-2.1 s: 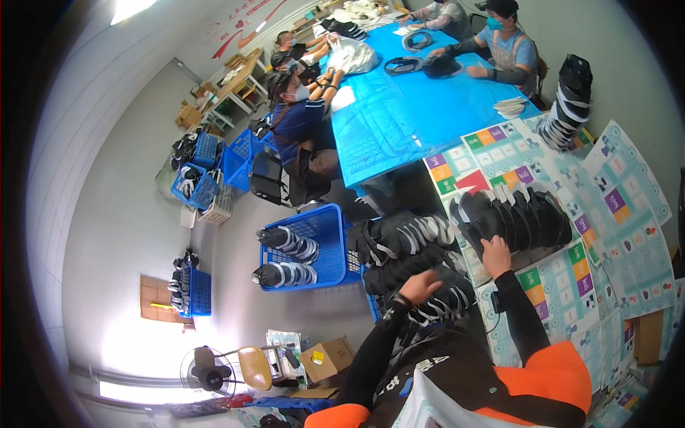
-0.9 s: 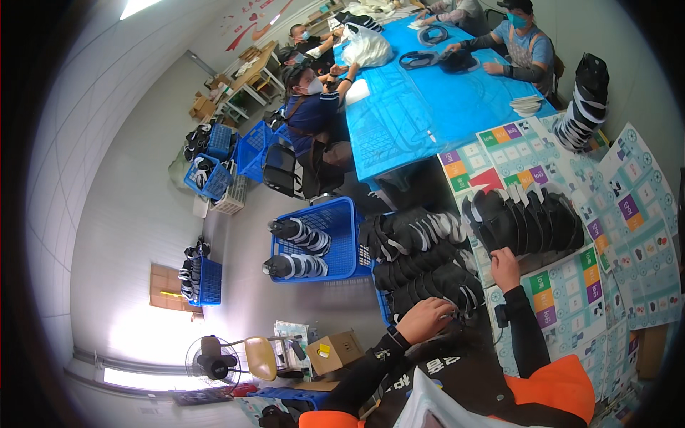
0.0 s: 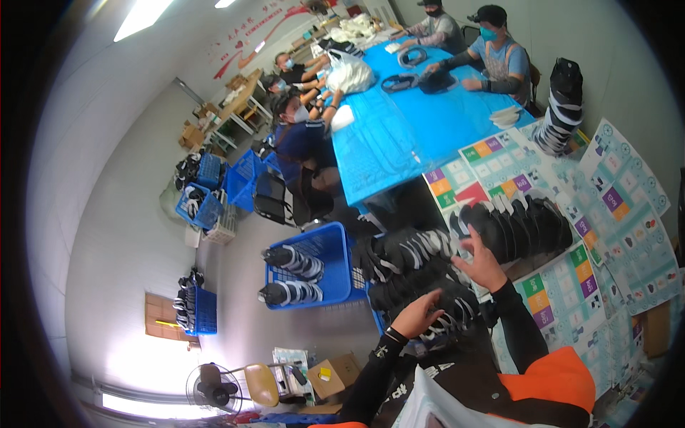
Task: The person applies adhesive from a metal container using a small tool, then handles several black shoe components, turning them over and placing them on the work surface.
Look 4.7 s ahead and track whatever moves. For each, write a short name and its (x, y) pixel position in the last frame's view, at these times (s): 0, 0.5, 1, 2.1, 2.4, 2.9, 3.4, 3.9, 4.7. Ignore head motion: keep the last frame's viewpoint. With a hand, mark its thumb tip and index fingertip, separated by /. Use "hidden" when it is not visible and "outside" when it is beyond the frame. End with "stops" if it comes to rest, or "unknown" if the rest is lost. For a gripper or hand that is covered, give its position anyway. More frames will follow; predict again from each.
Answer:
black shoe upper with grey lining: (476, 227) (476, 227) (476, 227) (470, 221) (453, 231) (410, 298) (387, 366) (365, 370) (392, 364)
left hand: (442, 316)/(440, 290) (401, 295)/(401, 283) (415, 298)/(403, 288) (461, 242)/(463, 246) (435, 247)/(432, 251) (410, 282)/(420, 279) (417, 341)/(423, 330) (407, 320)/(407, 319) (406, 312)/(413, 317)
right hand: (455, 262)/(470, 228) (432, 243)/(425, 235) (468, 214)/(479, 195) (481, 249)/(483, 232) (488, 250)/(491, 234) (441, 297)/(450, 265) (449, 349)/(450, 324) (394, 356)/(411, 340) (440, 323)/(441, 321)

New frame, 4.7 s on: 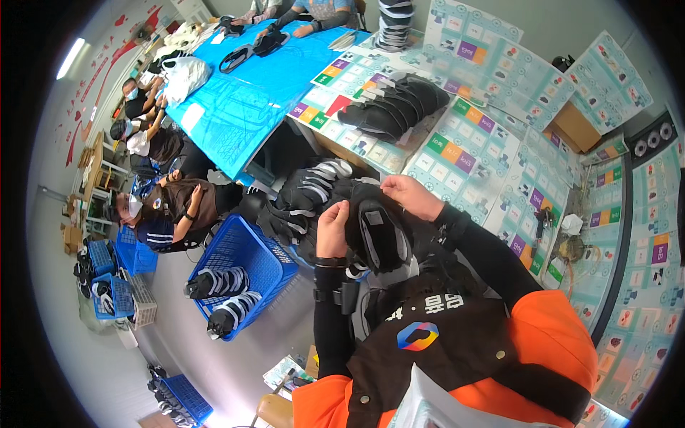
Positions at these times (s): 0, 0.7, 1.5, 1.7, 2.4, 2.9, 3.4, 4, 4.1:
black shoe upper with grey lining: (377, 227) (415, 202) (435, 186) (427, 189) (428, 159) (437, 164) (424, 176) (432, 176) (430, 177)
left hand: (345, 203)/(355, 204) (353, 208)/(367, 192) (377, 190)/(369, 182) (372, 202)/(369, 195) (243, 273)/(252, 277) (353, 161)/(360, 158) (393, 203)/(398, 200) stops
right hand: (384, 191)/(383, 190) (454, 158)/(447, 146) (431, 164)/(428, 163) (432, 165)/(432, 164) (444, 148)/(443, 149) (446, 157)/(443, 154) (442, 163)/(438, 161) stops

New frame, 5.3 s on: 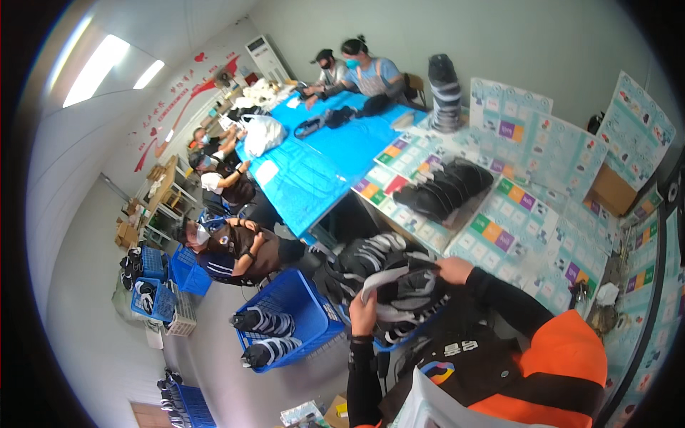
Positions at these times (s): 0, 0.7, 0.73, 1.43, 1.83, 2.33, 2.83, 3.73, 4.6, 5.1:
black shoe upper with grey lining: (405, 287) (451, 270) (464, 264) (525, 225) (538, 232) (543, 230) (537, 232) (543, 231) (546, 232) (521, 237)
adhesive spray gun with orange hose: (578, 292) (578, 292) (578, 292) (581, 288) (562, 260) (559, 250) (558, 244) (561, 246) (561, 253) (574, 280)
left hand: (375, 291)/(374, 289) (464, 247)/(459, 244) (473, 244)/(467, 240) (547, 204)/(543, 200) (548, 224)/(545, 221) (553, 222)/(550, 220) (545, 221)/(542, 217) (553, 221)/(550, 217) (556, 222)/(552, 219) (517, 229)/(509, 231)
right hand: (436, 273)/(435, 262) (502, 234)/(505, 214) (512, 241)/(513, 229) (575, 296)/(578, 294) (557, 272)/(552, 273) (553, 260)/(551, 263) (554, 254)/(552, 258) (555, 259)/(554, 259) (552, 264)/(549, 267) (570, 289)/(576, 280)

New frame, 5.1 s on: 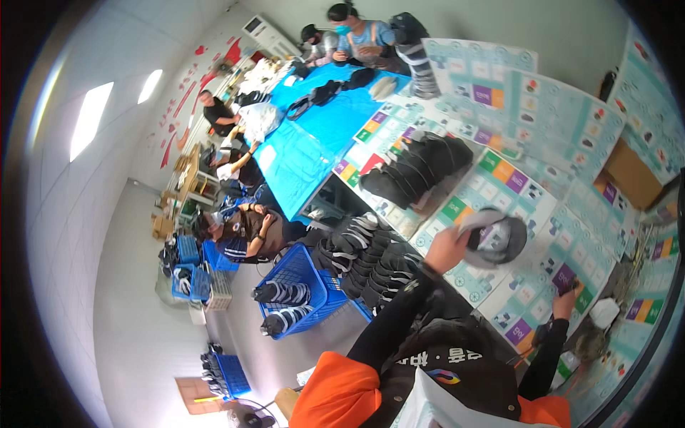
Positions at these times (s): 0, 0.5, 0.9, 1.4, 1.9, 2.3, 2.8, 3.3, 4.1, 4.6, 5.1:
black shoe upper with grey lining: (490, 238) (337, 146) (255, 154) (255, 154) (255, 154) (255, 154) (255, 154) (255, 154) (255, 154) (255, 154) hidden
black shoe upper with grey lining: (383, 186) (383, 186) (383, 186) (386, 206) (423, 256) (455, 276) (458, 279) (464, 279) (473, 246) (491, 259) (520, 242)
left hand: (475, 233)/(469, 232) (329, 202)/(316, 193) (398, 205)/(402, 208) (379, 209)/(386, 214) (417, 242)/(410, 230) (449, 257)/(451, 252) (453, 255)/(455, 253) (461, 249)/(460, 251) (440, 237)/(437, 211) (467, 250)/(463, 231) (521, 230)/(515, 225)
right hand: (566, 296)/(576, 287) (548, 281)/(551, 275) (514, 290)/(518, 283) (451, 276)/(461, 251) (453, 242)/(444, 224) (471, 261)/(474, 251) (479, 262)/(482, 261) (488, 253)/(490, 256) (512, 239)/(514, 230) (533, 265)/(535, 264) (557, 296)/(567, 293)

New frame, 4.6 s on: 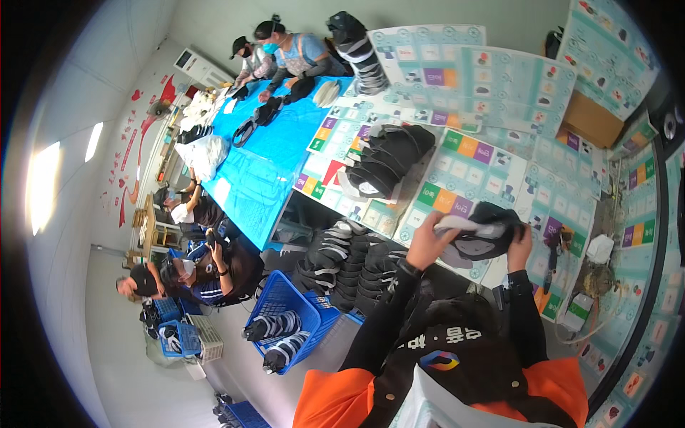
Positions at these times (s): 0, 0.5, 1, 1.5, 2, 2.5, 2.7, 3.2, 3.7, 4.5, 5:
black shoe upper with grey lining: (479, 233) (489, 210) (491, 216) (492, 216) (490, 217) (486, 220) (484, 219) (489, 218) (490, 217) (443, 226) (315, 216)
adhesive spray gun with orange hose: (555, 241) (559, 235) (556, 237) (525, 235) (528, 230) (517, 239) (517, 241) (523, 235) (528, 235) (558, 238) (556, 241)
left hand: (459, 231)/(448, 214) (500, 197)/(492, 195) (508, 201)/(499, 198) (508, 202)/(502, 201) (507, 205)/(502, 203) (504, 207)/(498, 204) (505, 207)/(497, 203) (511, 203)/(503, 200) (513, 204)/(507, 200) (410, 230)/(405, 230) (315, 243)/(300, 239)
right hand: (518, 227)/(519, 226) (545, 249)/(554, 242) (545, 247)/(548, 241) (521, 250)/(520, 253) (526, 243)/(523, 242) (519, 249)/(518, 246) (517, 251)/(516, 250) (525, 245)/(524, 242) (530, 248)/(531, 244) (551, 248)/(563, 236) (526, 251)/(530, 242)

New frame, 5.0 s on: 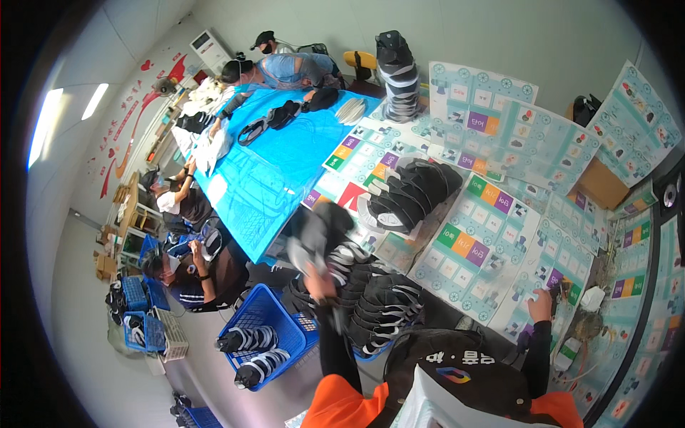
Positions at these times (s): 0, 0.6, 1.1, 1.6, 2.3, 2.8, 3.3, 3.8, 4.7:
black shoe upper with grey lining: (319, 235) (243, 153) stops
black shoe upper with grey lining: (385, 212) (385, 212) (385, 212) (385, 212) (385, 212) (385, 212) (385, 212) (389, 213) (405, 286)
left hand: (329, 268)/(312, 261) (422, 233)/(421, 217) (384, 224)/(398, 221) (392, 235)/(390, 236) (327, 225)/(347, 204) (354, 225)/(381, 208) (366, 222)/(395, 214) (374, 215)/(377, 203) (385, 273)/(378, 263)
right hand: (531, 298)/(536, 290) (424, 247)/(414, 241) (447, 207)/(394, 209) (436, 225)/(394, 232) (366, 280)/(368, 248) (365, 280)/(376, 243) (379, 279)/(384, 249) (460, 280)/(460, 272) (417, 269)/(415, 246)

